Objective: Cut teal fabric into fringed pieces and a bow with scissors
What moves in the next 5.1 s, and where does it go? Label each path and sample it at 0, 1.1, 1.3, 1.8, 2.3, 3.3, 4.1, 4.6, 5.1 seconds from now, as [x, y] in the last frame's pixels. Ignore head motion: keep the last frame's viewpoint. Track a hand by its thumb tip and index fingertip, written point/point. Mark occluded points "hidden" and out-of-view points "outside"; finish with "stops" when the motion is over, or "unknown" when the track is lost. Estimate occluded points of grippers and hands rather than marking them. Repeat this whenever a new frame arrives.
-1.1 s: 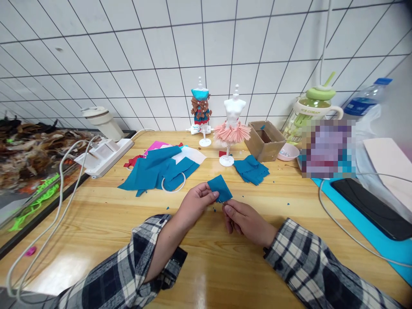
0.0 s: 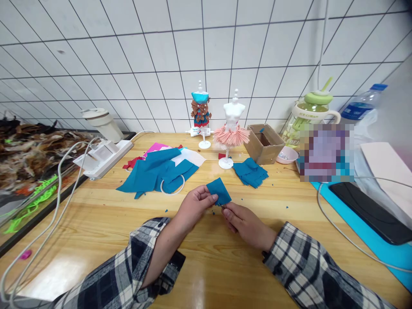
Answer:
right hand: [223, 210]/[228, 222] [222, 207]/[222, 216] [222, 207]/[222, 216] [223, 206]/[223, 216] [222, 207]/[223, 216] [224, 206]/[225, 219] [223, 208]/[228, 222] stops

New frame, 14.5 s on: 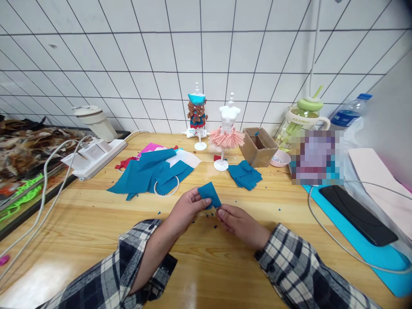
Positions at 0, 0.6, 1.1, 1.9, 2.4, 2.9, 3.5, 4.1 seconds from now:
right hand: [216, 209]/[222, 222] [216, 209]/[217, 219] [216, 209]/[216, 219] [217, 208]/[215, 218] [216, 208]/[217, 219] [216, 209]/[218, 221] [217, 208]/[219, 221] [218, 209]/[222, 223]

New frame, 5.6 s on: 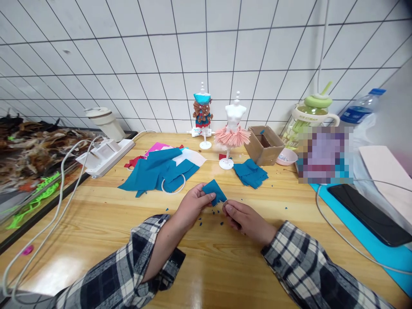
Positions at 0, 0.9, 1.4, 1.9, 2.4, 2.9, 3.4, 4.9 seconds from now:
small folded teal fabric square: [214, 192] [216, 194] [216, 196] [211, 190] [217, 195] [213, 188] [207, 184] [212, 188]
small black thread-snip scissors: [227, 207] [232, 208] [233, 208] [233, 207] [238, 201] [245, 201] [225, 202] [224, 208]
right hand: [224, 204]/[228, 218] [223, 212]/[227, 210] [226, 209]/[226, 210] [225, 206]/[230, 215] [223, 206]/[228, 208] [235, 192]/[229, 203] [222, 206]/[221, 213] [221, 210]/[222, 217]

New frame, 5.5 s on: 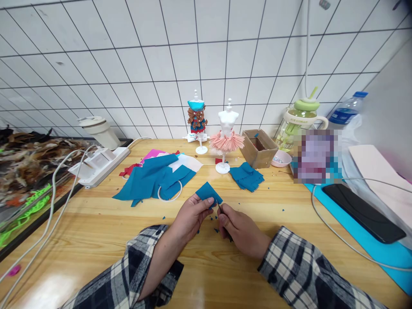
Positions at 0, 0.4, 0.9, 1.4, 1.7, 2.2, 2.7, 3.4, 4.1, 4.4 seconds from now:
right hand: [219, 215]/[221, 223] [220, 214]/[223, 224] [223, 207]/[226, 219] [224, 206]/[227, 220] [224, 205]/[226, 218] [225, 204]/[225, 219] [226, 204]/[226, 220] [224, 204]/[230, 220] stops

